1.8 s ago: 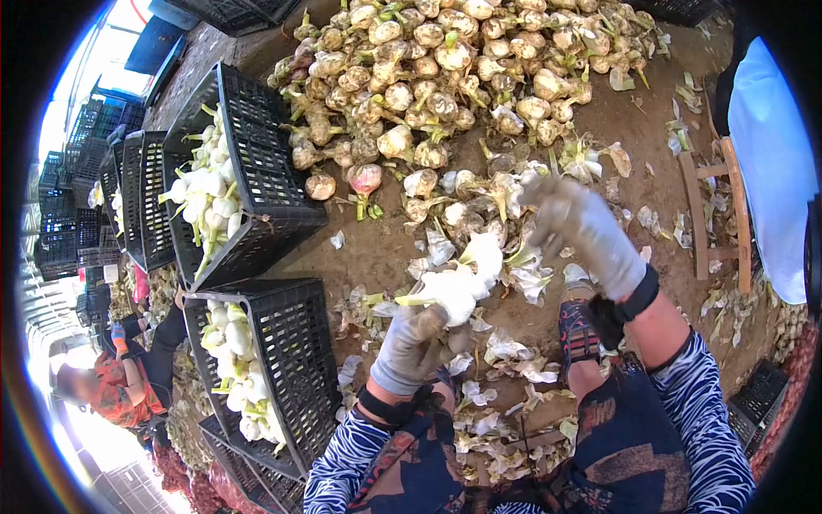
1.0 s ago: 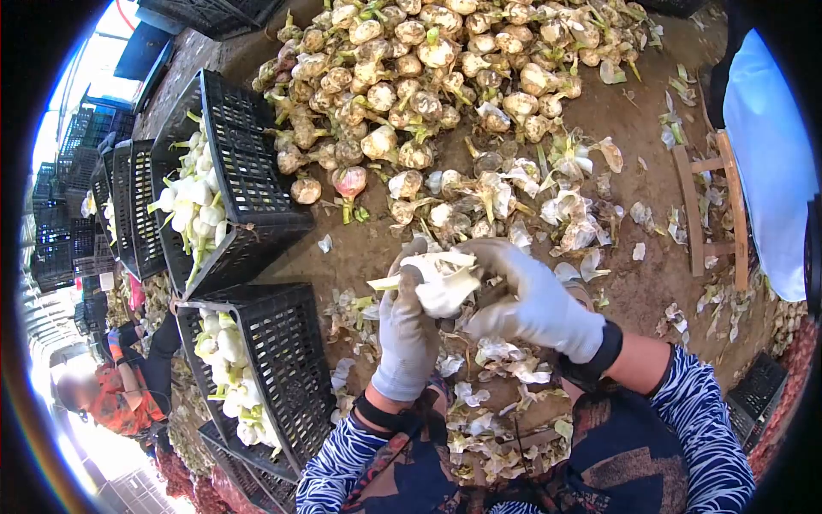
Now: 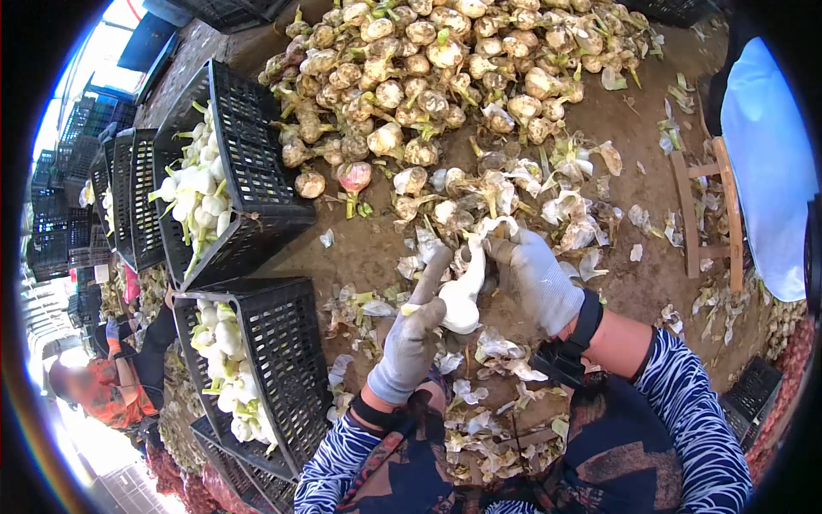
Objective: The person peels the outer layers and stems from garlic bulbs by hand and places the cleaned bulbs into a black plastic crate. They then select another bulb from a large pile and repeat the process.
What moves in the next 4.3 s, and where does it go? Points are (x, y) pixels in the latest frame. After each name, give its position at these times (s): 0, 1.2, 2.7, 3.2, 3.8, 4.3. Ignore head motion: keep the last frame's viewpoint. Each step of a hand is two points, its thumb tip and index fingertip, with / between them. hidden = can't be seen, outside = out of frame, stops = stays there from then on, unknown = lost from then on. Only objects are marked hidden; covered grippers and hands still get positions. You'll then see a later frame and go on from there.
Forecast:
large white garlic bulb with long stem: (459, 308) (448, 298) (438, 288) (441, 301) (427, 299) (431, 311)
left hand: (439, 298)/(445, 256) (418, 299)/(449, 259) (446, 302)/(421, 259) (444, 313)/(423, 266) (439, 317)/(414, 274) (410, 334)/(430, 271)
right hand: (484, 241)/(475, 243) (516, 225)/(496, 233) (475, 298)/(468, 281) (468, 293)/(468, 281) (456, 304)/(457, 291) (500, 227)/(498, 223)

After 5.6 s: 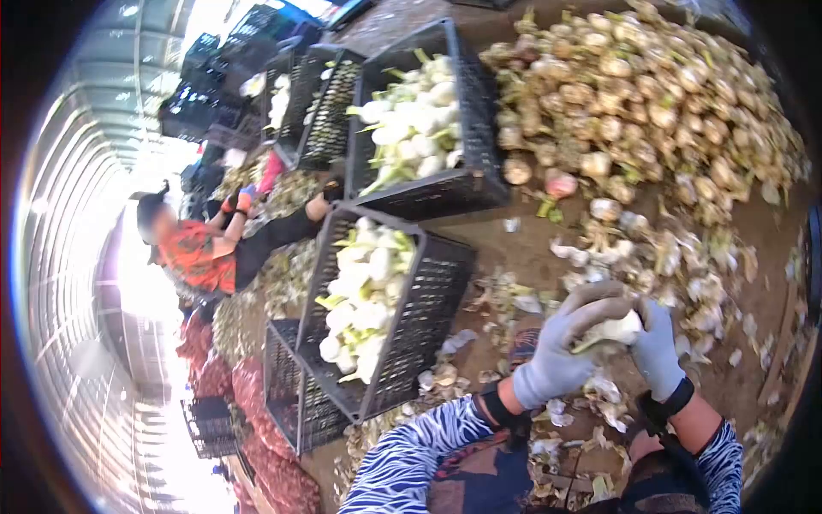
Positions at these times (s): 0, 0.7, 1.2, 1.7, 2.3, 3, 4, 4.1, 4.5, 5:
garlic bulb with short green stem: hidden hidden (614, 290) (630, 306) (628, 300) (641, 313) (626, 283) (636, 283) (606, 302) (625, 300)
left hand: (619, 353)/(619, 306) (580, 299)/(583, 283) (612, 298)/(617, 265) (637, 328)/(626, 275) (637, 326)/(627, 276) (652, 335)/(644, 284) (593, 263)/(636, 280) (606, 280)/(627, 282) (581, 292)/(612, 284) (627, 320)/(623, 276)
right hand: (627, 319)/(627, 313) (657, 328)/(662, 304) (653, 320)/(645, 314) (645, 297)/(640, 291) (647, 291)/(639, 282) (662, 310)/(660, 297) (652, 315)/(652, 307) (647, 321)/(647, 310) (693, 286)/(676, 275) (637, 314)/(644, 292)

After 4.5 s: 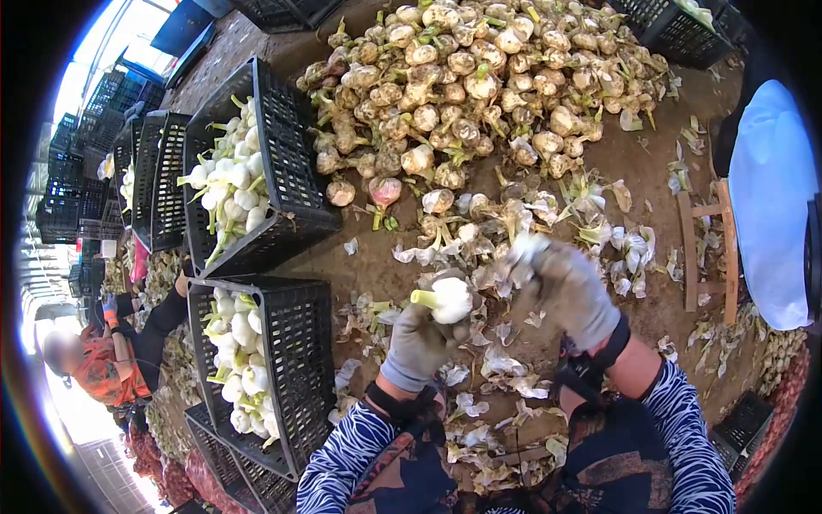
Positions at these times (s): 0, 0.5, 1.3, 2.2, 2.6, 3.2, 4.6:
garlic bulb with short green stem: (448, 301) (466, 294) (469, 301) (478, 326) (472, 319) (466, 313) (423, 321)
left hand: (416, 301)/(450, 280) (475, 313)/(460, 267) (479, 313)/(460, 269) (458, 326)/(482, 292) (456, 319)/(472, 294) (458, 309)/(466, 287) (405, 287)/(437, 264)
right hand: (540, 255)/(519, 248) (476, 308)/(487, 277) (497, 291)/(491, 280) (521, 239)/(512, 240) (481, 345)/(482, 294) (491, 316)/(485, 296) (520, 278)/(524, 263)

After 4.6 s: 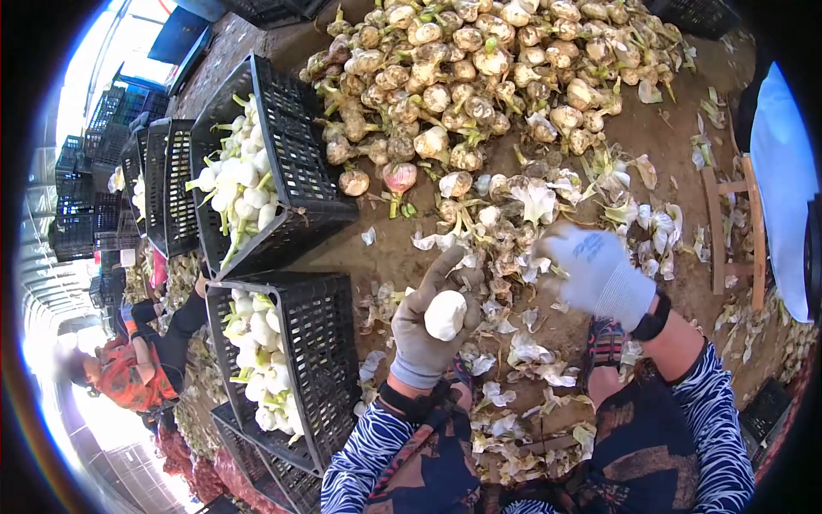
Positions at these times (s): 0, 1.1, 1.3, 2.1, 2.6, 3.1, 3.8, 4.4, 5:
small garlic bulb with thin stem: hidden hidden hidden (486, 280) (502, 286) (485, 283) (478, 309) (472, 289) (459, 314)
left hand: (424, 280)/(457, 253) (500, 232)/(500, 207) (491, 235)/(476, 208) (498, 294)/(482, 260) (505, 295)/(490, 261) (472, 274)/(479, 255) (465, 280)/(481, 282) (442, 265)/(470, 255) (442, 284)/(452, 252)

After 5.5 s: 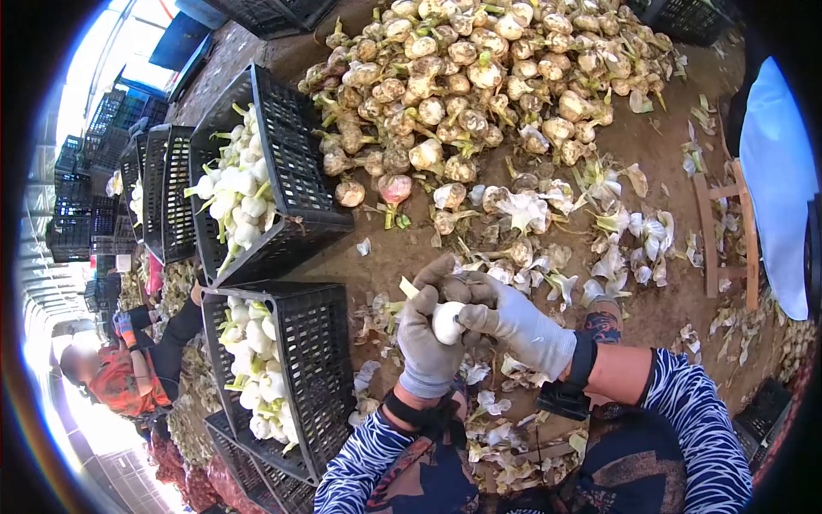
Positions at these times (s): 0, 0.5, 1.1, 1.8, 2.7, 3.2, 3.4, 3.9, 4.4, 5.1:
small garlic bulb with thin stem: (448, 323) (439, 325) (436, 296) hidden hidden hidden outside outside outside outside
large garlic bulb with thick stem: (450, 195) (450, 195) (450, 195) hidden outside outside outside outside outside outside
left hand: (422, 292)/(444, 266) (426, 295)/(449, 270) (446, 292)/(441, 270) (462, 209)/(441, 194) unknown
right hand: (467, 312)/(450, 282) (461, 331)/(442, 303) (465, 306)/(455, 265) (512, 320)/(504, 298) unknown

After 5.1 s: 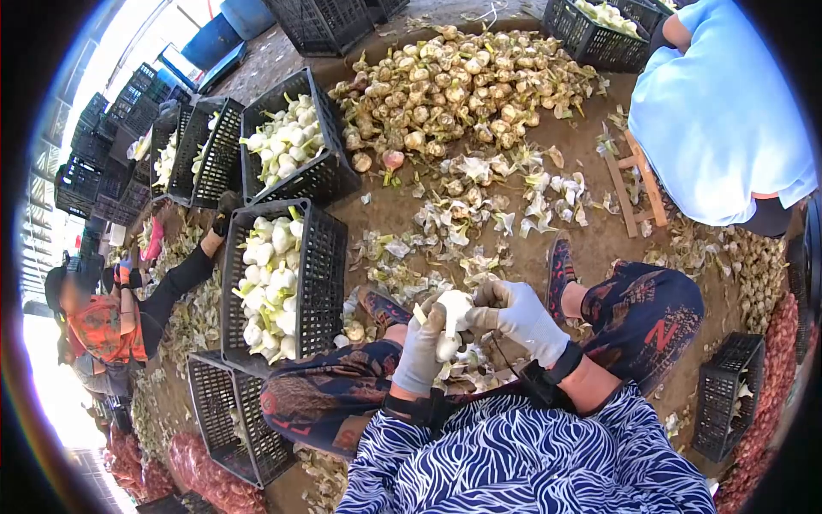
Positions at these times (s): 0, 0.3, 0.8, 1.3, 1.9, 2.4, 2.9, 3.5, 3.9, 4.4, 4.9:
small garlic bulb with thin stem: (446, 347) (449, 344) (448, 355) (458, 351) (458, 349) (462, 348) (450, 349) (467, 336) (470, 354) (468, 356) (463, 345)
large garlic bulb with thick stem: (453, 310) (455, 307) (468, 324) (464, 310) (464, 312) (467, 311) (468, 312) (463, 300) (480, 315) (489, 324) (473, 309)
left hand: (434, 306)/(455, 299) (442, 302)/(450, 293) (449, 318)/(466, 309) (465, 316)/(460, 288) (460, 315)/(464, 296) (463, 308)/(474, 300) (435, 304)/(472, 306) (451, 295)/(463, 284) (463, 319)/(484, 305) (472, 332)/(486, 309) (468, 311)/(468, 294)
right hand: (472, 312)/(474, 307) (479, 307)/(475, 302) (488, 299)/(491, 294) (481, 300)/(477, 298) (490, 296)/(483, 300) (486, 305)/(479, 293) (489, 305)/(477, 289) (486, 295)/(487, 296) (493, 280)/(499, 269) (505, 273)/(511, 265) (495, 312)/(490, 291)

